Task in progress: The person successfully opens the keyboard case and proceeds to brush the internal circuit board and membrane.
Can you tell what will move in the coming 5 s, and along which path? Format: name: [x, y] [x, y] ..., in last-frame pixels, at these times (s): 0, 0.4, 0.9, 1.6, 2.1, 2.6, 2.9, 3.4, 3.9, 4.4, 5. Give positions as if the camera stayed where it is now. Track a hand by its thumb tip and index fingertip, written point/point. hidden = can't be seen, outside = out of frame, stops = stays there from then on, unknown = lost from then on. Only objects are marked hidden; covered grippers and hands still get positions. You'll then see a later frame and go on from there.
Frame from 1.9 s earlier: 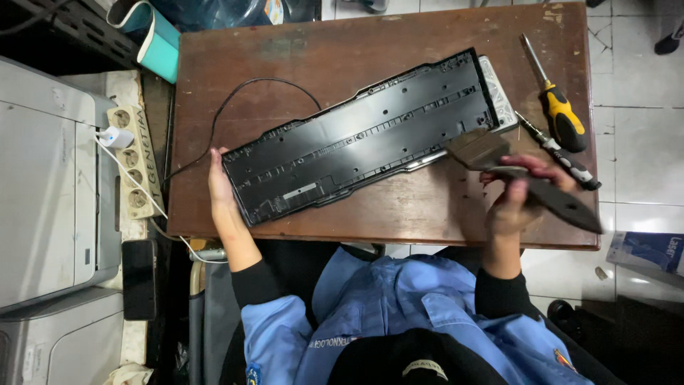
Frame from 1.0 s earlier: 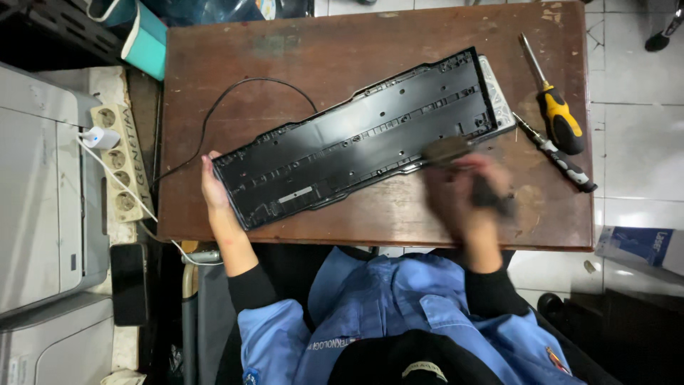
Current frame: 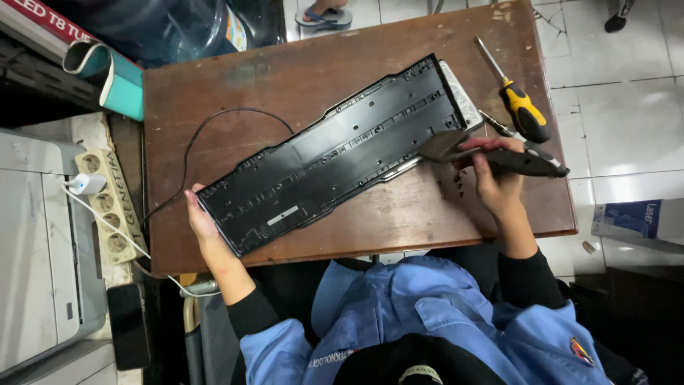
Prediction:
flat paintbrush with dark handle: [486, 157] [489, 142] [482, 144] [486, 115] [508, 115] [490, 113] [461, 128] [269, 243] [230, 240] [231, 250] [236, 245]
left hand: [188, 194]/[206, 189] [191, 193]/[210, 191] [190, 193]/[207, 192] [191, 191]/[209, 190] [190, 192]/[212, 188] [192, 192]/[213, 192] [190, 191]/[210, 188] [192, 168]/[212, 160] [198, 175]/[216, 173] stops
right hand: [476, 158]/[492, 155] [481, 150]/[497, 139] [469, 147]/[478, 139] [466, 124]/[478, 115] [492, 125]/[501, 118] [477, 125]/[485, 109] [451, 146]/[459, 128] [278, 258]/[262, 247] [229, 254]/[232, 238] [233, 266]/[237, 254] [240, 265]/[246, 250]

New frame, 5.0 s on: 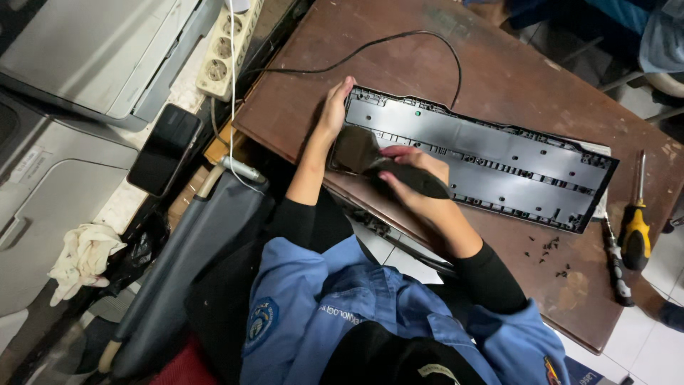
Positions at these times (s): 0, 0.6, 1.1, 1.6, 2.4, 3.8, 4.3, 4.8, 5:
flat paintbrush with dark handle: [388, 166] [387, 171] [380, 188] [387, 177] [383, 178] [392, 186] [461, 183] [444, 146] [405, 166]
right hand: [377, 185]/[392, 176] [382, 186]/[396, 178] [374, 200]/[387, 192] [374, 195]/[389, 186] [370, 194]/[384, 185] [382, 198]/[391, 188] [441, 195]/[452, 182] [430, 162]/[446, 151] [396, 178]/[410, 165]

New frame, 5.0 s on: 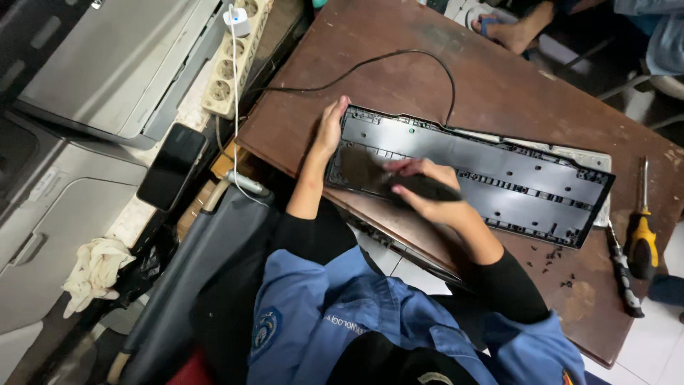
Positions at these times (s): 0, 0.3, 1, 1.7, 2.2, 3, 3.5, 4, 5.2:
black keyboard back cover: [465, 175] [465, 177] [468, 178] [467, 179] [463, 182] [529, 280] [503, 207] [496, 167] [488, 187]
flat paintbrush with dark handle: [398, 180] [406, 162] [428, 167] [450, 150] [587, 180] [669, 332] [666, 291] outside [563, 175]
left hand: [348, 99]/[354, 112] [347, 101]/[354, 113] [345, 100]/[353, 111] [345, 103]/[352, 117] [338, 105]/[345, 116] [320, 249]/[319, 245] [324, 184]/[344, 162] [341, 195]/[352, 167] [350, 193]/[354, 168]
right hand: [389, 191]/[403, 178] [400, 176]/[417, 165] [418, 176]/[433, 163] [436, 160]/[454, 150] [582, 183]/[610, 177] outside [656, 289]/outside outside [578, 167]/[569, 162]

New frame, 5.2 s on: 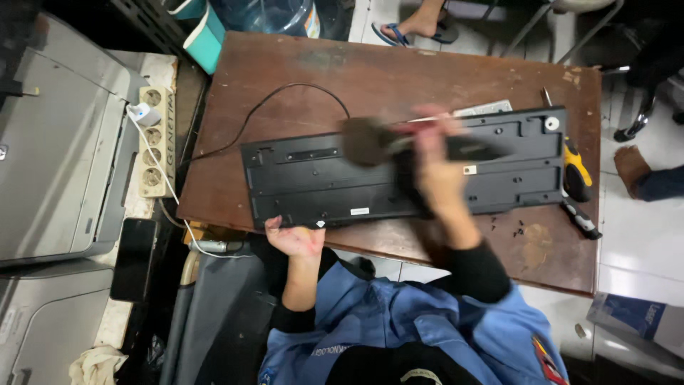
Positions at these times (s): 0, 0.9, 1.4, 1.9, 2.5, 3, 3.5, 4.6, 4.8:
black keyboard back cover: [404, 169] [357, 189] [376, 158] [371, 130] [391, 125] [367, 170] [361, 172] [361, 191] [378, 185]
flat paintbrush with dark handle: [419, 145] [634, 191] [386, 194] [654, 179] [567, 176] [537, 185] hidden [394, 234] [394, 234]
left hand: [279, 223]/[278, 198] [212, 197]/[218, 202] [231, 170]/[252, 168] [209, 174]/[220, 165] [235, 179]/[235, 158] [188, 224]/[211, 195] [167, 206]/[197, 190] [170, 261]/[190, 224] [175, 252]/[201, 212]
right hand: [425, 135]/[421, 131] [648, 260]/[648, 197] [365, 185]/[367, 182] [681, 170]/[671, 148] [562, 159]/[579, 111] [542, 154]/[520, 138] unknown

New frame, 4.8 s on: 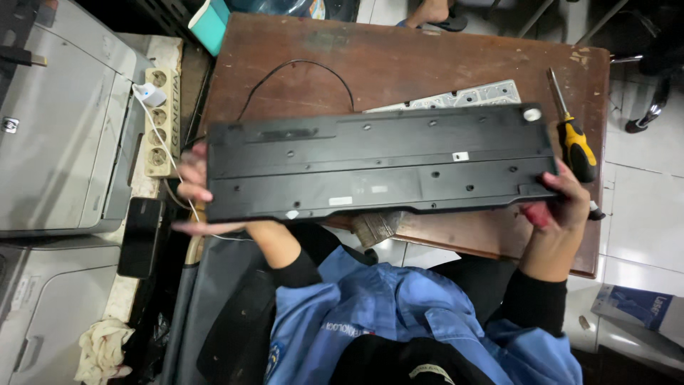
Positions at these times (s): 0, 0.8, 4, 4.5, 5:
black keyboard back cover: [381, 164] [419, 161] hidden hidden [470, 145]
left hand: [180, 227]/[206, 189] [263, 200]/[256, 174] unknown
right hand: [547, 185]/[533, 163] [553, 184]/[558, 147] unknown

